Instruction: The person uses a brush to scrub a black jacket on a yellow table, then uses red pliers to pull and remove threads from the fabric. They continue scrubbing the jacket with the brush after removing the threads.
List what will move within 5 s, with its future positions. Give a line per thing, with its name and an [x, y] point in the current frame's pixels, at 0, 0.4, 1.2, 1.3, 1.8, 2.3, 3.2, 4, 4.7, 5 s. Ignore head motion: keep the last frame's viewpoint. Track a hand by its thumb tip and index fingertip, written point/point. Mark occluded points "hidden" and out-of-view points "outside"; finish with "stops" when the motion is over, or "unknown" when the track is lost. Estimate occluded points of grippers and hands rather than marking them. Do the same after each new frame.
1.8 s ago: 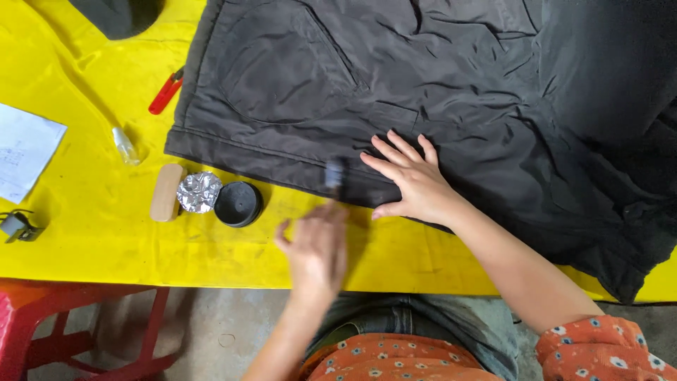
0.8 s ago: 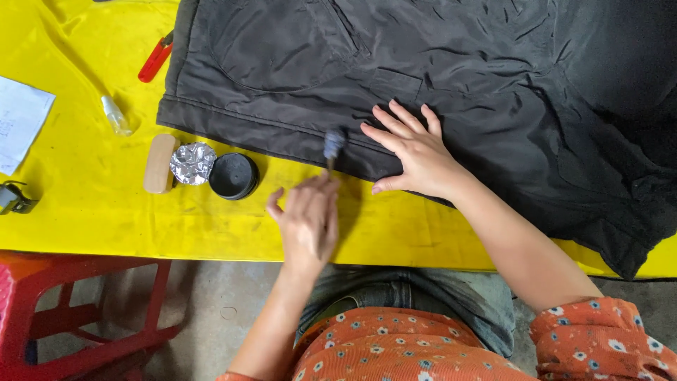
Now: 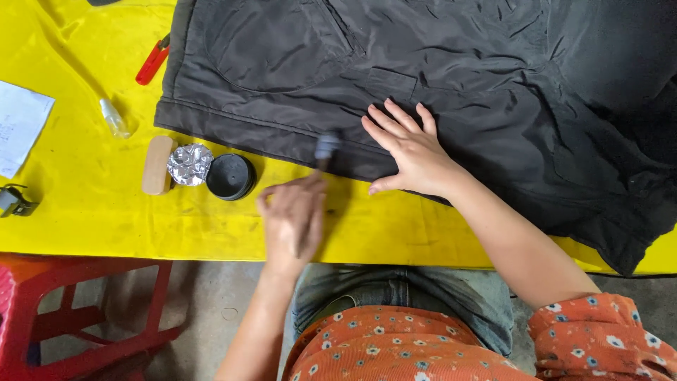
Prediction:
thin-handled brush with blue-gray head: [319, 171] [295, 186] [205, 203] [240, 189] [350, 176] [363, 190] [313, 186] [297, 176] [287, 187] [287, 200]
black jacket: [439, 71] [439, 71] [439, 71] [439, 71] [439, 71] [439, 71] [439, 71] [439, 71] [439, 71] [440, 87]
left hand: [322, 198]/[331, 188] [297, 219]/[303, 207] [215, 224]/[225, 217] [248, 225]/[257, 213] [359, 210]/[365, 201] [372, 225]/[378, 216] [322, 225]/[329, 215] [300, 206]/[308, 201] [289, 210]/[303, 204] [280, 229]/[300, 219]
right hand: [372, 191]/[362, 120] [372, 191]/[361, 120] [368, 188]/[359, 122] [376, 183]/[364, 121] [425, 201]/[429, 141] [426, 205]/[429, 142] [426, 204]/[428, 144] [427, 205]/[429, 146] [431, 216]/[425, 169] [439, 173]/[439, 165]

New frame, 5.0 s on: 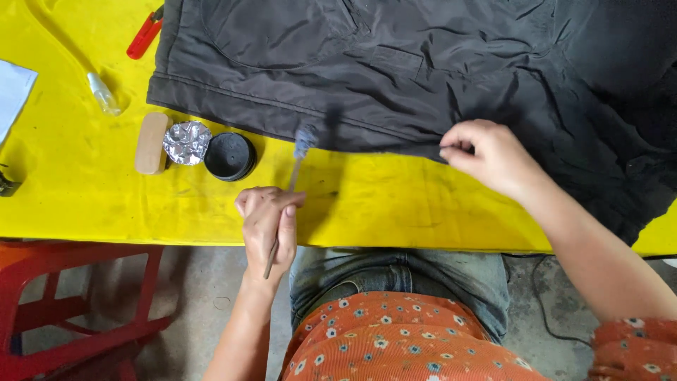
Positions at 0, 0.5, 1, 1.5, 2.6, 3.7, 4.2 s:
thin-handled brush with blue-gray head: [294, 177] [312, 166] [330, 152] [375, 154] [304, 135] [337, 121] [327, 137]
left hand: [287, 206]/[307, 197] [309, 186]/[323, 181] [340, 179]/[346, 174] [372, 181]/[377, 176] [313, 165]/[319, 158] [341, 155]/[344, 146] [335, 166]/[341, 160]
right hand: [443, 156]/[443, 148] [450, 128]/[443, 135] [416, 137]/[423, 122] [420, 119]/[423, 122] stops

